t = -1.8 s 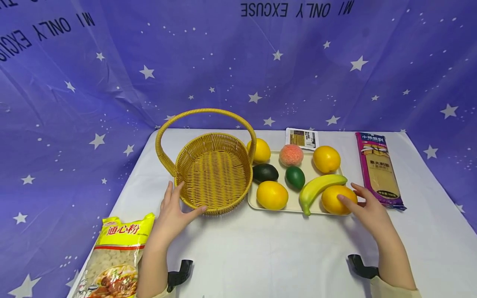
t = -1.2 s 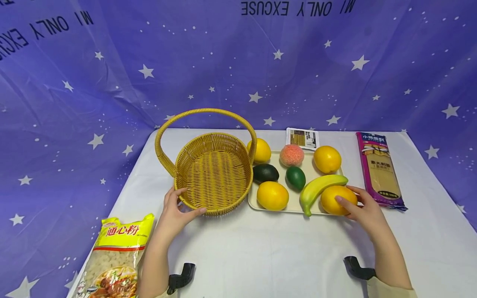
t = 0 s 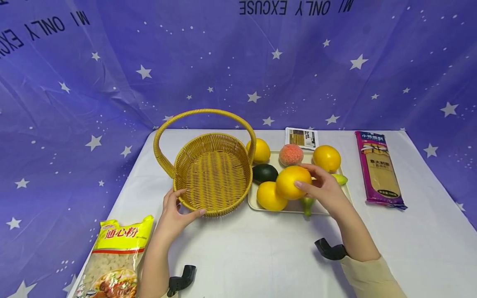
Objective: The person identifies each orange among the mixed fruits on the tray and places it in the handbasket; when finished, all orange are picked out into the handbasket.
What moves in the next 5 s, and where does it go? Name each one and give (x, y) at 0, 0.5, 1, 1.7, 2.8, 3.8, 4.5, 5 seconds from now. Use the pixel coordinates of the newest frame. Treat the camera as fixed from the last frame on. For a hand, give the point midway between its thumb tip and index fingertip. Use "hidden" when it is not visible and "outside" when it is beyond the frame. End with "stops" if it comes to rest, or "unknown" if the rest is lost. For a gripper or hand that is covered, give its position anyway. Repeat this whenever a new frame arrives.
orange: (294, 182) (243, 182) (213, 183) (204, 193) (205, 190) stops
right hand: (297, 174) (244, 173) (209, 175) (201, 185) (202, 179) (221, 164) (322, 135) (348, 139)

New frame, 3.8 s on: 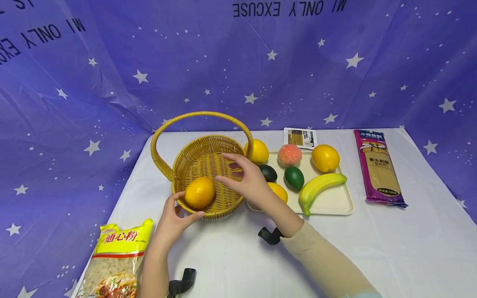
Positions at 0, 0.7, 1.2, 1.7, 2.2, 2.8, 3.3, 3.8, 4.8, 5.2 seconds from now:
orange: (325, 159) (325, 159) (325, 159) (325, 159) (326, 158) (328, 158) (323, 148) (297, 150) (226, 190) (216, 197)
right hand: (218, 166) (318, 135) (345, 138) (336, 149) (329, 152) (332, 152) (328, 143) (302, 145) (224, 190) (215, 195)

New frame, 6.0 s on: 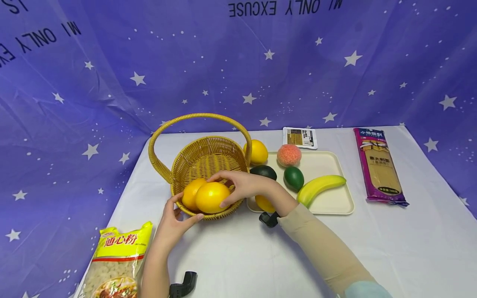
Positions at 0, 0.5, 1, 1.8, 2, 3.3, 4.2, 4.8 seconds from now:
orange: (266, 202) (266, 202) (266, 202) (266, 202) (266, 202) (270, 199) (270, 198) (262, 189)
right hand: (212, 194) (211, 193) (211, 194) (224, 189) (243, 186) (267, 194) (266, 194) (259, 185)

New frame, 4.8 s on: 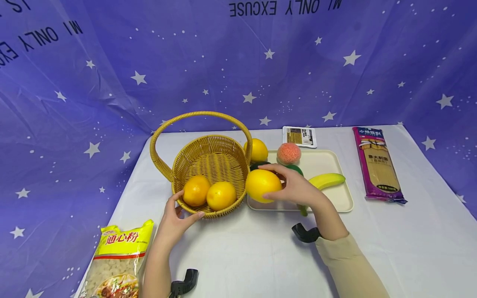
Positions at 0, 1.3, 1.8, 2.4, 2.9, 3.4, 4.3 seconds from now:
orange: (263, 185) (215, 165) (215, 168) stops
right hand: (260, 182) (211, 160) (212, 162) (213, 164) (211, 159) (225, 150) (258, 141)

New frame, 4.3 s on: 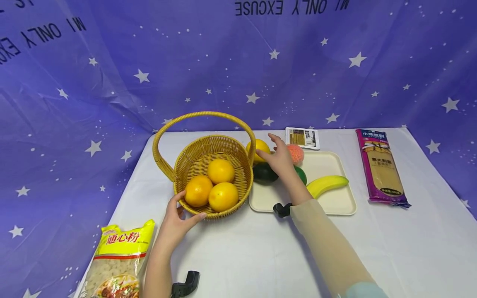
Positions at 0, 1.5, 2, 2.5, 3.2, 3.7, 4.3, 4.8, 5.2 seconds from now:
orange: (258, 151) (259, 150) (263, 145) (271, 136) (263, 136) (228, 147) (204, 157) (194, 158) (194, 162)
right hand: (261, 142) (258, 147) (262, 142) (271, 131) (264, 132) (227, 145) (200, 153) (190, 157) (191, 160)

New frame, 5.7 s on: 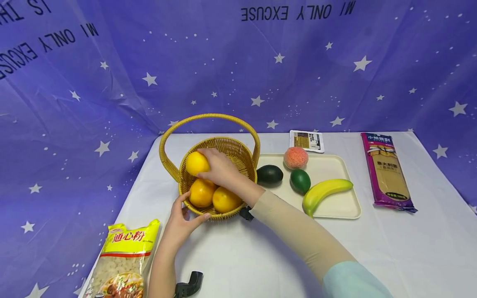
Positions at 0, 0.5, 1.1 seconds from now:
right hand: (195, 163) (196, 168) (214, 169)

